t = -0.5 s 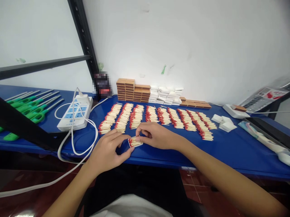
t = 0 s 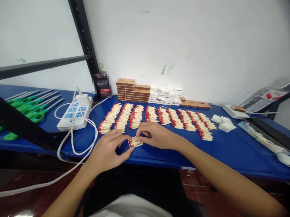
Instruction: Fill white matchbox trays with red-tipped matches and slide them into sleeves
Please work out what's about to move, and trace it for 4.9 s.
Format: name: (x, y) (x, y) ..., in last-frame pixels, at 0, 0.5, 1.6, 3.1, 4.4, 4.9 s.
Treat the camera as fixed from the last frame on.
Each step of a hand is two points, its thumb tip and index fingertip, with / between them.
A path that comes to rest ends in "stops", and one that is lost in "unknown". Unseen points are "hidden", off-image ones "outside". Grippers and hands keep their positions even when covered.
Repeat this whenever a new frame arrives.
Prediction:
small bunch of red-tipped matches: hidden hidden hidden (135, 130) (136, 133) (135, 140)
right hand: (136, 139)/(140, 140) (137, 141)/(141, 142) (136, 142)/(137, 143) (139, 130)/(142, 132) (139, 131)/(141, 132) (142, 141)/(143, 143)

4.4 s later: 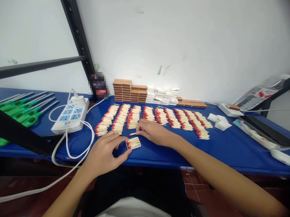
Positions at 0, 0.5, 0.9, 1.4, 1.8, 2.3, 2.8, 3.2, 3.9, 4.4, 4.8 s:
small bunch of red-tipped matches: (134, 134) (133, 141) (133, 142) hidden hidden hidden hidden hidden hidden hidden hidden
red-tipped match: hidden hidden hidden hidden (133, 131) (133, 138) hidden hidden hidden hidden hidden
right hand: (136, 132)/(139, 133) (139, 142)/(140, 144) (138, 145)/(140, 146) (137, 131)/(137, 131) (136, 131)/(137, 132) (135, 136)/(137, 137) (137, 131)/(134, 131) (137, 131)/(134, 131) (136, 132)/(137, 133) stops

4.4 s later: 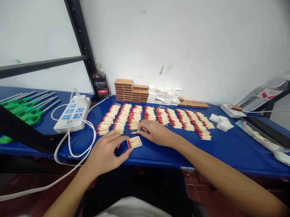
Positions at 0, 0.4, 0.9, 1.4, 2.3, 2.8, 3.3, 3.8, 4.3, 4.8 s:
small bunch of red-tipped matches: (134, 133) (134, 133) (135, 134) (134, 140) (134, 141) hidden hidden hidden hidden hidden
right hand: (138, 132)/(140, 133) (137, 133)/(139, 134) (137, 133)/(140, 134) (137, 142)/(140, 143) (135, 141)/(139, 141) (139, 131)/(141, 132) stops

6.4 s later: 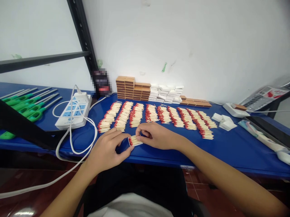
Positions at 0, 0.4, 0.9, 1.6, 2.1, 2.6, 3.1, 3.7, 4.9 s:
left hand: (131, 144)/(132, 139) (132, 144)/(132, 139) (131, 145)/(133, 139) (130, 145)/(133, 146) (130, 146)/(133, 146) (130, 146)/(134, 145) (131, 146)/(133, 144) (131, 145)/(132, 145) (131, 144)/(134, 141)

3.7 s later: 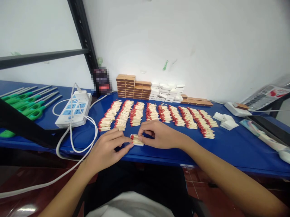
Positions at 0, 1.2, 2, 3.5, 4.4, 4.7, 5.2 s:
white matchbox tray: (137, 140) (136, 139) (136, 138) (136, 139) (138, 139) (143, 136) (150, 129)
left hand: (131, 144)/(132, 144) (132, 143)/(134, 140) (131, 142)/(134, 137) (131, 142)/(134, 137) (133, 142)/(136, 136) (139, 129)/(141, 121) (138, 88)/(138, 86)
right hand: (141, 139)/(142, 141) (141, 136)/(142, 139) (141, 137)/(144, 140) (140, 142)/(138, 130) (140, 148)/(140, 136) (146, 142)/(147, 133) (154, 136)/(154, 128)

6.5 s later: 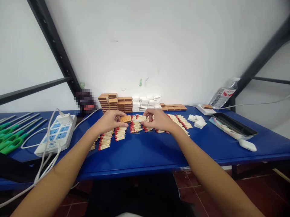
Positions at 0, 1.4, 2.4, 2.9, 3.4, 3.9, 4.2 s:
white matchbox tray: (141, 118) (138, 119) (137, 119) (135, 119) (133, 118) hidden hidden
brown matchbox sleeve: (126, 119) (127, 119) (128, 119) (128, 119) (129, 118) (131, 115) (131, 118)
left hand: (130, 125)/(127, 118) (132, 125)/(129, 118) (132, 125)/(129, 117) (133, 124)/(130, 118) (133, 123)/(131, 117) (134, 124)/(132, 114) (138, 126)/(134, 117)
right hand: (142, 124)/(144, 119) (139, 124)/(142, 120) (137, 122)/(136, 116) (138, 120)/(133, 118) (137, 118)/(134, 114) (133, 119)/(130, 110) (132, 121)/(129, 113)

